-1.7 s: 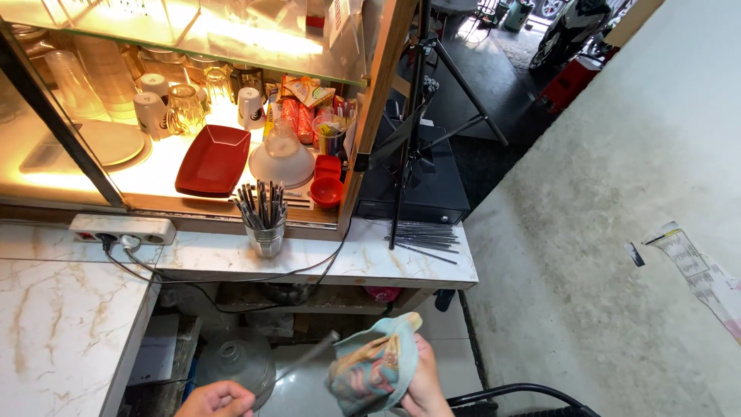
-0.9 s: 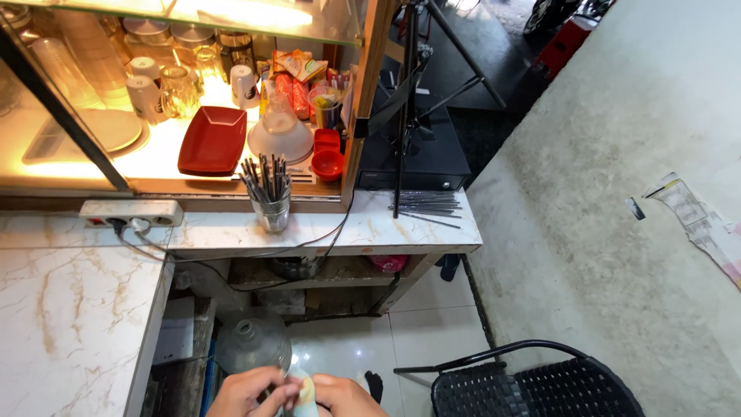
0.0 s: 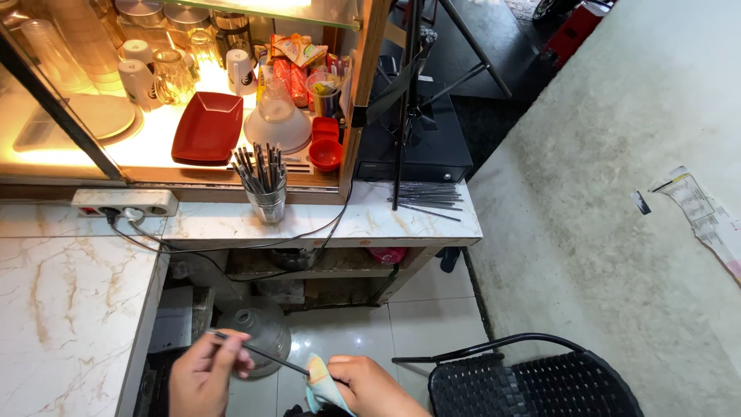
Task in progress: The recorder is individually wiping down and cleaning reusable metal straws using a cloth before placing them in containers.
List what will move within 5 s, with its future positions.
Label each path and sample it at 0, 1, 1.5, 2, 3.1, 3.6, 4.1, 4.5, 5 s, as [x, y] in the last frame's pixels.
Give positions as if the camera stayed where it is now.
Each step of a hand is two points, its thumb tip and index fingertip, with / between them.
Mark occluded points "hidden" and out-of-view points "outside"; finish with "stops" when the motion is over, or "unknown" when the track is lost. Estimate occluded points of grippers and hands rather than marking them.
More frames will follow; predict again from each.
light blue patterned cloth: [324, 388] [350, 360] [408, 313] [421, 316] [461, 307] [457, 307] [447, 285] [405, 303] [411, 302]
metal straw: [262, 353] [335, 352] [226, 227] [274, 163] hidden hidden hidden hidden hidden
metal straw: [428, 212] [428, 212] [428, 212] [428, 212] [448, 213] [453, 222] [457, 250] [427, 276] [312, 323]
left hand: [238, 343]/[251, 342] [307, 372]/[310, 362] [183, 260]/[192, 241] [276, 183]/[275, 184] [418, 235]/[422, 219] [425, 222]/[424, 220] [440, 255]/[441, 259] [395, 305]/[392, 308] [298, 344]/[297, 346]
right hand: [317, 384]/[322, 388] [362, 336]/[354, 332] [411, 304]/[405, 296] [437, 296]/[430, 291] [466, 297]/[453, 299] [461, 298]/[449, 297] [446, 277]/[435, 275] [405, 299]/[397, 297] [427, 286]/[421, 278]

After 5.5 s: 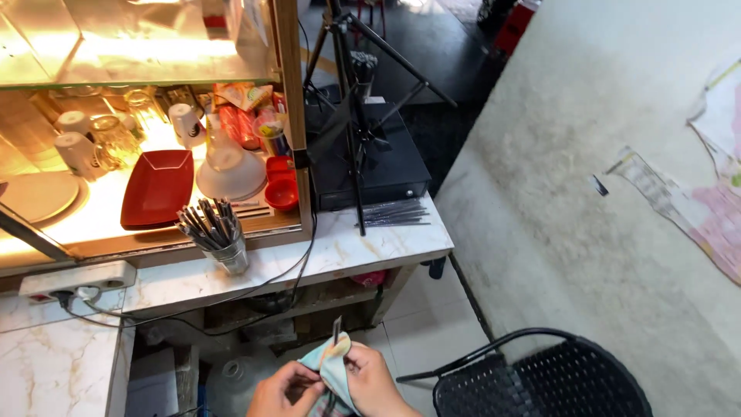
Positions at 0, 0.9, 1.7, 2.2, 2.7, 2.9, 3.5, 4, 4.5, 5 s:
light blue patterned cloth: [331, 368] outside [390, 363] [434, 302] [420, 290] [407, 291] [445, 289] [476, 298] [469, 289] [434, 294]
metal straw: [335, 347] [253, 397] [400, 335] [378, 279] [221, 227] [228, 218] hidden hidden hidden hidden
metal straw: hidden hidden hidden hidden hidden hidden hidden hidden [423, 204] [436, 273]
left hand: [317, 386]/[312, 379] [225, 387]/[233, 390] [368, 364]/[366, 359] [338, 318]/[337, 311] [198, 252]/[201, 243] [219, 235]/[214, 217] [380, 234]/[379, 220] [391, 221]/[391, 220] [423, 216]/[421, 218] [415, 296]/[421, 307]
right hand: [329, 367]/[324, 360] outside [397, 341]/[386, 339] [436, 287]/[432, 281] [422, 265]/[410, 270] [416, 255]/[401, 262] [450, 272]/[437, 277] [477, 285]/[465, 286] [473, 273]/[461, 269] [429, 291]/[424, 286]

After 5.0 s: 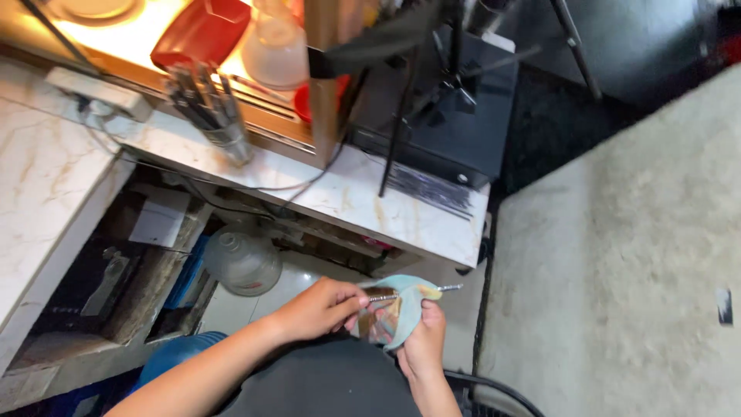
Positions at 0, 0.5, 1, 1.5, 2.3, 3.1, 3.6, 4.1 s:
light blue patterned cloth: [394, 310] [328, 302] [318, 293] [238, 338] [212, 348] [258, 317] [311, 327] [330, 346]
metal straw: [408, 293] [307, 287] [215, 271] [243, 298] [142, 249] [214, 311] [122, 96] [215, 99]
left hand: [366, 301]/[367, 315] [268, 308]/[275, 319] [167, 305]/[186, 319] [191, 358]/[195, 349] [81, 270]/[95, 262] [171, 318]/[180, 315] [103, 104]/[103, 97] [214, 128]/[215, 122]
right hand: [390, 303]/[390, 294] [341, 285]/[337, 278] [351, 274]/[342, 267] [246, 321]/[242, 320] [202, 352]/[197, 346] [297, 303]/[293, 294] [334, 315]/[328, 302] [366, 341]/[359, 329]

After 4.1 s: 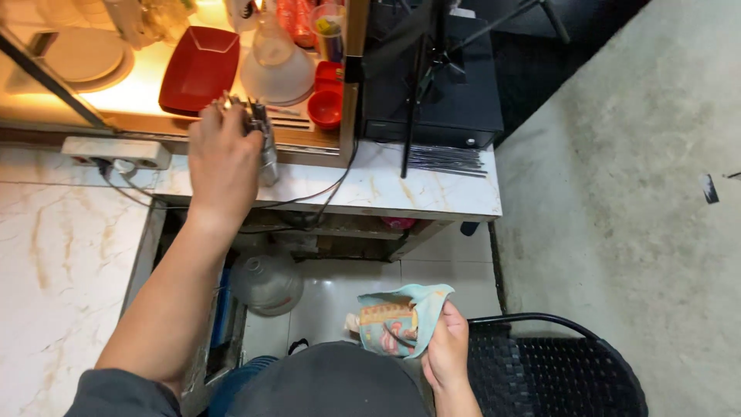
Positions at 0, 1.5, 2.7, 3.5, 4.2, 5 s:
light blue patterned cloth: [401, 320] [486, 262] [395, 278] [328, 330] [325, 351] [363, 315]
metal straw: hidden [506, 225] [405, 253] [312, 306] [306, 321] [271, 284]
left hand: [254, 148]/[253, 142] [484, 234]/[485, 234] [382, 278]/[373, 268] [296, 295]/[303, 293] [286, 316]/[294, 310] [219, 301]/[221, 296]
right hand: [432, 305]/[421, 298] [499, 252]/[489, 242] [393, 267]/[388, 262] [326, 327]/[331, 325] [325, 340]/[319, 337] [394, 291]/[387, 281]

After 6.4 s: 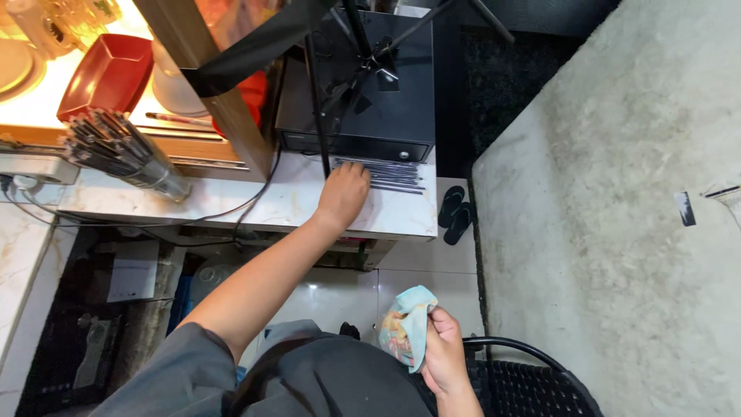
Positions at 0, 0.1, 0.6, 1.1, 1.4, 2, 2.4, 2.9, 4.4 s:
light blue patterned cloth: [406, 328] [413, 326] [424, 306] [363, 303] [360, 294] [302, 305] [218, 367] [211, 354] [318, 324]
metal straw: hidden hidden [375, 209] [377, 282] [343, 298] [326, 274] [222, 325] [152, 342] [99, 153]
left hand: [358, 184]/[360, 179] [358, 181]/[358, 178] [385, 212]/[385, 212] [347, 308]/[351, 310] [318, 312]/[322, 314] [290, 309]/[295, 307] [229, 338]/[227, 332] [147, 345]/[152, 338] [136, 164]/[108, 140]
right hand: [418, 312]/[409, 304] [420, 314]/[412, 307] [430, 295]/[420, 286] [370, 289]/[360, 293] [386, 267]/[375, 271] [311, 296]/[304, 292] [225, 346]/[221, 333] [217, 355]/[218, 347] [318, 324]/[320, 325]

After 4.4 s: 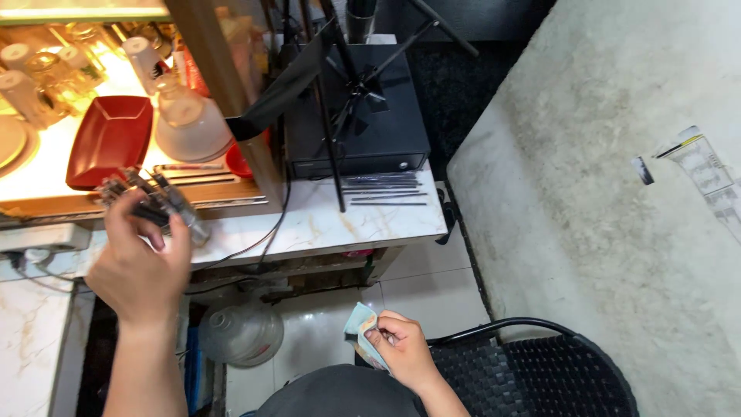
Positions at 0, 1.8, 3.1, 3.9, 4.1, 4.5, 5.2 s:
light blue patterned cloth: [365, 334] hidden [258, 390] [291, 384] [316, 373] [392, 325] [394, 307]
metal straw: [389, 204] [394, 210] [331, 351] [343, 354] [337, 351] [341, 310] [398, 296]
left hand: [183, 216]/[154, 199] [371, 217]/[370, 214] [270, 378]/[277, 376] [276, 376]/[281, 383] [275, 367]/[277, 372] [291, 330]/[296, 326] [346, 318]/[342, 314]

